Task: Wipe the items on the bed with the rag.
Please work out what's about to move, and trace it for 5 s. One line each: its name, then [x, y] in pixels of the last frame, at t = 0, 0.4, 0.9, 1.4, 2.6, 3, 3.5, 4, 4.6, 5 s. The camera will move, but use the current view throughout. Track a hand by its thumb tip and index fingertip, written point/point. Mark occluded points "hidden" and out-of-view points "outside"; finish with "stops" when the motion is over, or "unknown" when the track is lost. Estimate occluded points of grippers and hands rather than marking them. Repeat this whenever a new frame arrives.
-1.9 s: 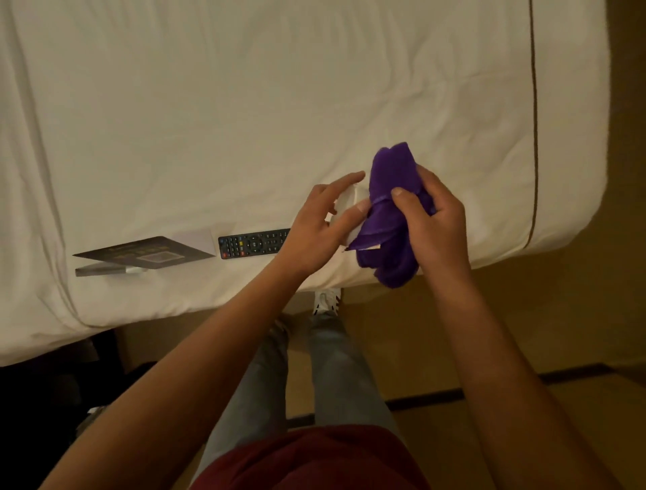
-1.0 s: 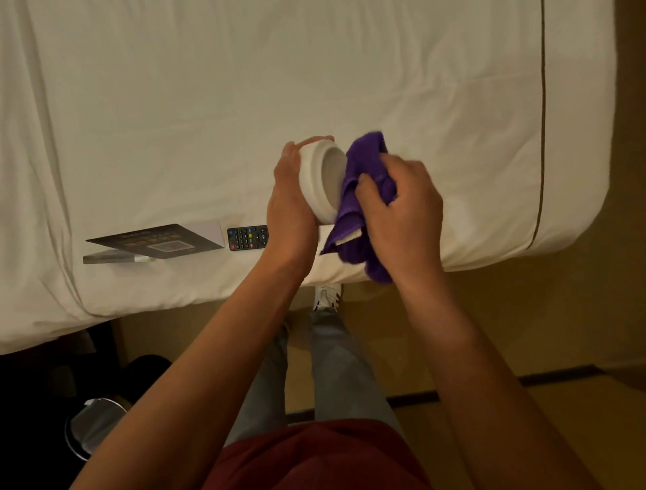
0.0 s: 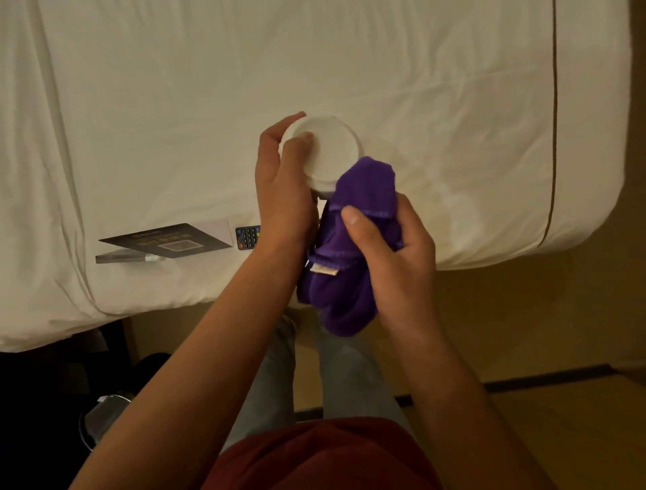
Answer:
purple rag: [348, 245] [403, 225] [347, 228] [321, 217] [376, 262] [407, 273] [410, 273] [406, 261] [328, 198] [50, 234]
white round ashtray: [323, 154] [348, 202] [324, 162] [301, 184] [323, 194] [352, 218] [362, 228] [363, 225] [356, 226] [350, 226]
left hand: [304, 143]/[303, 125] [362, 155]/[346, 146] [286, 138]/[321, 160] [300, 159]/[331, 183] [323, 150]/[332, 167] [335, 201]/[345, 191] [352, 219]/[362, 201] [353, 220]/[357, 196] [274, 165]/[320, 171] outside
right hand: [353, 208]/[360, 187] [374, 193]/[378, 170] [321, 199]/[343, 189] [306, 237]/[319, 194] [357, 216]/[365, 233] [404, 224]/[402, 241] [408, 224]/[407, 242] [403, 215]/[403, 231] [348, 172]/[332, 168] [30, 186]/outside

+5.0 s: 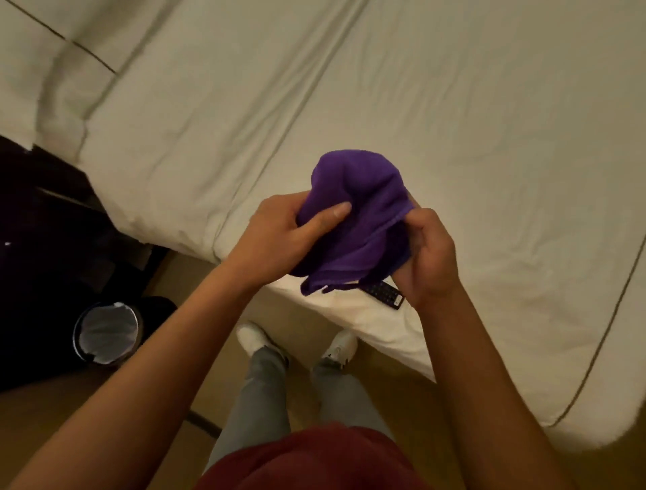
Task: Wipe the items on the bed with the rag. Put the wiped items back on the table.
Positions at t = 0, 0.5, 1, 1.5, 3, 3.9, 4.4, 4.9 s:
purple rag: [355, 220] [53, 165] outside outside outside stops
left hand: [349, 208]/[330, 231] outside outside outside outside [86, 216]/[63, 194] [226, 200]/[221, 180] [290, 212]/[291, 197]
right hand: [392, 207]/[365, 193] [3, 128]/[61, 133] outside outside outside [75, 176]/[73, 138] [239, 189]/[252, 159] [342, 221]/[354, 197]

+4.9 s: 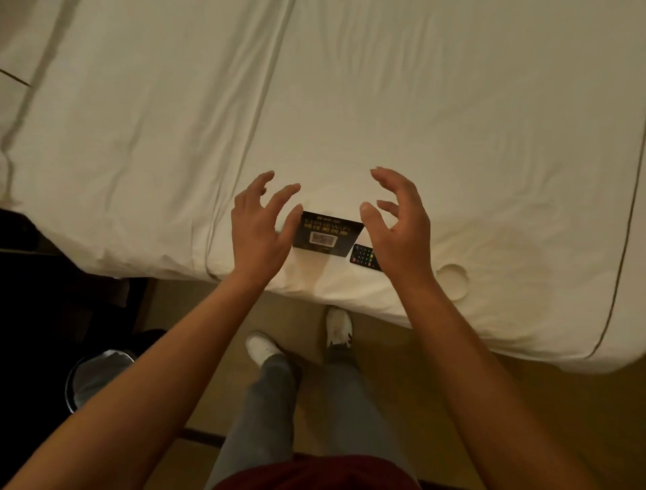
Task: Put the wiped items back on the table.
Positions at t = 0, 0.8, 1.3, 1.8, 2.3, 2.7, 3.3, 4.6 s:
black WiFi QR code sign: [326, 233] [326, 233] [321, 237] [288, 219] [21, 216] outside outside outside
small black acrylic stand: [272, 234] [272, 234] [269, 235] [246, 230] [35, 246] outside outside outside
left hand: [298, 207]/[294, 188] [270, 236]/[279, 217] [268, 234]/[271, 223] [239, 231]/[238, 219] outside outside outside outside
right hand: [368, 203]/[375, 172] [350, 241]/[362, 215] [346, 240]/[343, 231] [322, 218]/[319, 209] [83, 199]/[76, 190] outside outside outside

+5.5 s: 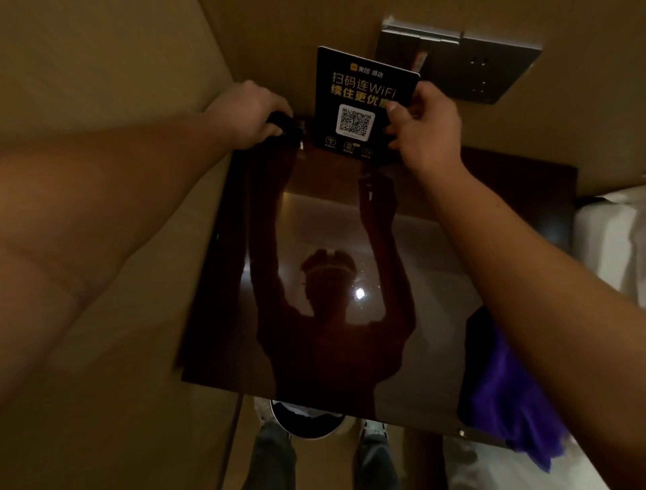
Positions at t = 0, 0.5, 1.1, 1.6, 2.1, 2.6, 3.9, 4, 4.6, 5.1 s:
small black acrylic stand: [285, 128] [286, 127] [287, 127] [298, 121] [298, 124] hidden hidden hidden hidden hidden
left hand: [278, 132]/[286, 112] [271, 131]/[288, 111] [279, 127]/[284, 100] [303, 123]/[309, 101] [297, 118]/[299, 103] [387, 146]/[379, 107] outside outside outside outside
right hand: [394, 103]/[395, 91] [392, 106]/[398, 83] [396, 116]/[404, 94] [391, 125]/[400, 103] [395, 122]/[416, 96] [565, 152]/[588, 107] outside outside outside outside

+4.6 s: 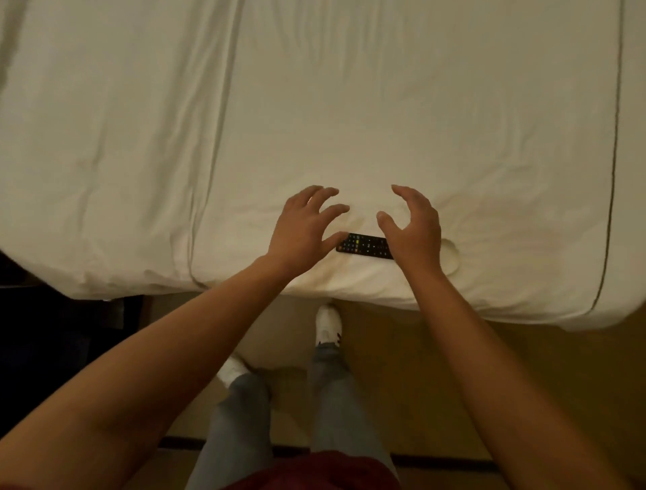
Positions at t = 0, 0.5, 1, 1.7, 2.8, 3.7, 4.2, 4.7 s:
white round ashtray: [447, 257] [436, 255] [434, 250] [213, 195] outside outside outside outside
black remote control: [373, 247] [384, 247] [379, 247] [145, 226] outside outside outside outside
left hand: [343, 233]/[341, 209] [373, 252]/[379, 228] [361, 247]/[366, 234] [117, 248]/[115, 222] outside outside outside outside
right hand: [382, 213]/[394, 189] [421, 259]/[447, 237] [419, 261]/[443, 231] [192, 222]/[202, 168] outside outside outside outside

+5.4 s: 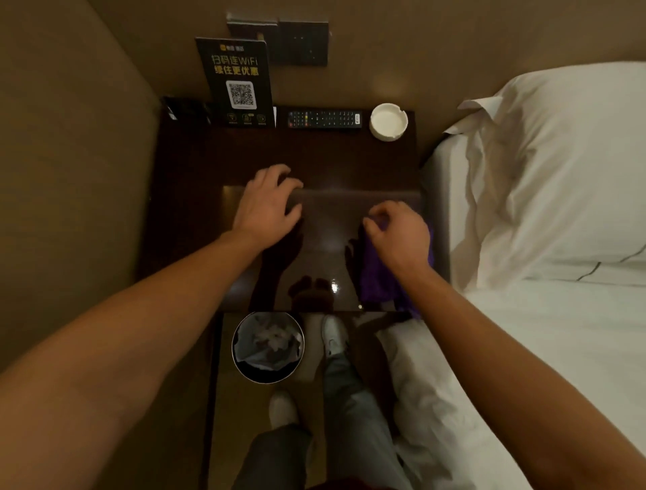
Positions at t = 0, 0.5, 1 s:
left hand: [298, 206]/[296, 185] [270, 288]/[271, 265] [235, 314]/[235, 298]
right hand: [366, 221]/[372, 213] [360, 318]/[367, 311] [357, 302]/[359, 305]

